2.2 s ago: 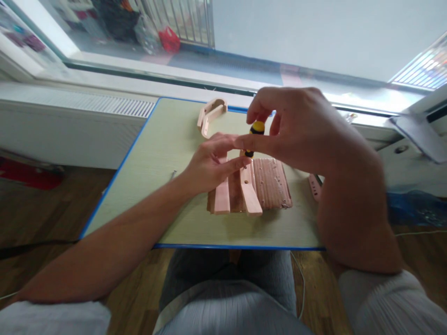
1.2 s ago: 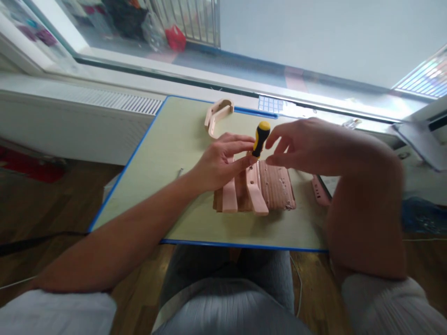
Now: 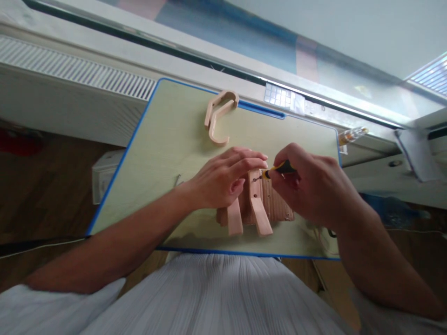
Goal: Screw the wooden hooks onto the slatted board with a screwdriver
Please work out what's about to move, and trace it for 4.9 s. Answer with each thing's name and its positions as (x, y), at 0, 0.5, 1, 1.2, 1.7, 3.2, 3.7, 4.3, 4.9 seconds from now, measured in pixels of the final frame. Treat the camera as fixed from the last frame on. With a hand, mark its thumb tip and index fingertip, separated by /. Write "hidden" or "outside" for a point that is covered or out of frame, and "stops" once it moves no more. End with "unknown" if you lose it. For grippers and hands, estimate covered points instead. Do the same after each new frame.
left hand: (239, 179)/(269, 169) (241, 180)/(268, 168) (244, 184)/(268, 171) (245, 184)/(268, 171) (249, 185)/(266, 171) (275, 185)/(280, 172) (275, 189)/(278, 173) (273, 189)/(279, 175) (270, 186)/(277, 174)
right hand: (276, 174)/(276, 172) (275, 175)/(279, 172) (277, 177)/(282, 175) (278, 177)/(285, 175) (277, 177)/(283, 175) (275, 178)/(277, 162) (280, 168)/(299, 175) (288, 172)/(296, 175) (290, 177)/(280, 173)

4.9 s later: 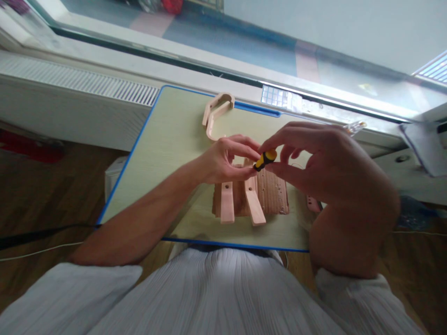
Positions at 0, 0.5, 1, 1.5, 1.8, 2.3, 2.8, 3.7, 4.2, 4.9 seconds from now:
right hand: (272, 163)/(263, 160) (267, 166)/(267, 155) (261, 166)/(277, 160) (266, 164)/(279, 162) (277, 166)/(265, 164) (269, 170)/(265, 158) (261, 166)/(273, 159) (266, 166)/(264, 169) (267, 166)/(265, 168) (263, 162)/(264, 164)

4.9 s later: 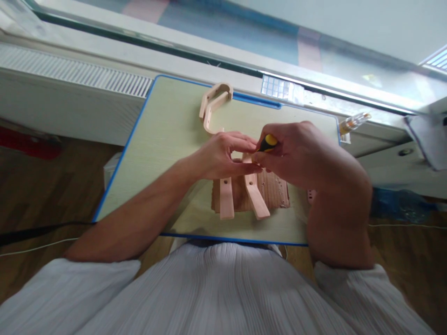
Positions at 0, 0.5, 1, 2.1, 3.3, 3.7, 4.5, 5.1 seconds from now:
yellow and black screwdriver: (266, 145) (269, 154) (271, 156) (271, 153) (266, 149) (266, 153) (271, 158) (268, 155)
left hand: (262, 175)/(268, 163) (258, 171)/(269, 161) (258, 168)/(268, 160) (257, 162)/(264, 151) (260, 171)/(264, 158) (257, 173)/(268, 159) (256, 175)/(268, 160) (257, 169)/(269, 159)
right hand: (262, 155)/(264, 157) (278, 160)/(263, 158) (264, 153)/(287, 161) (273, 157)/(272, 154) (259, 153)/(269, 151) (272, 157)/(267, 152) (265, 155)/(285, 162) (274, 153)/(278, 153)

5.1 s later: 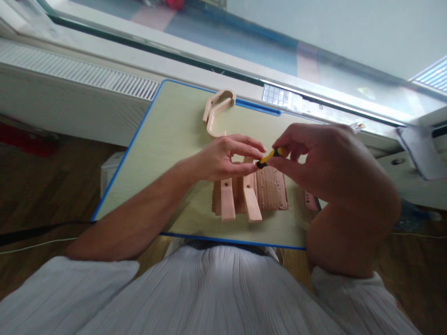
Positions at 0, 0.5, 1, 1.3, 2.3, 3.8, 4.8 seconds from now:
right hand: (275, 156)/(278, 156) (268, 165)/(263, 153) (264, 156)/(282, 163) (257, 151)/(279, 162) (266, 163)/(262, 154) (280, 161)/(269, 159) (273, 165)/(261, 161)

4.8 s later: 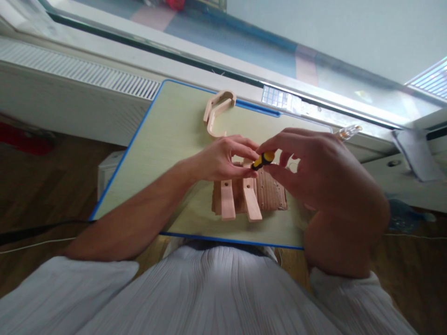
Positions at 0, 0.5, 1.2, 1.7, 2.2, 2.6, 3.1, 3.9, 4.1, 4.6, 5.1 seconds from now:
right hand: (273, 166)/(262, 162) (255, 153)/(279, 163) (270, 164)/(261, 157) (258, 154)/(278, 162) (252, 161)/(275, 168) (272, 166)/(266, 165) (272, 168)/(266, 164) (265, 165)/(274, 169) (255, 160)/(271, 162) (250, 161)/(272, 166) (258, 161)/(274, 164)

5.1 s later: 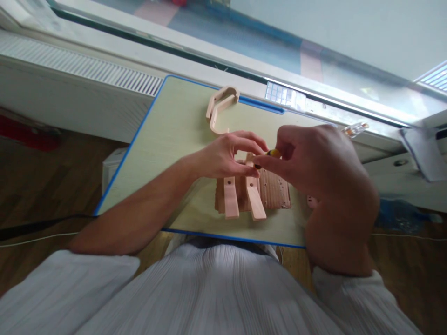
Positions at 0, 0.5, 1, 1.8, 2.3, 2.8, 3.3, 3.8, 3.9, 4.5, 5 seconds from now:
right hand: (262, 158)/(278, 161) (265, 159)/(276, 162) (276, 158)/(273, 158) (269, 159)/(276, 160) (275, 161)/(272, 160) (269, 165)/(265, 158) (258, 159)/(265, 154) (261, 158)/(278, 158) (264, 163)/(268, 158) (269, 162)/(265, 157) (261, 160)/(267, 153)

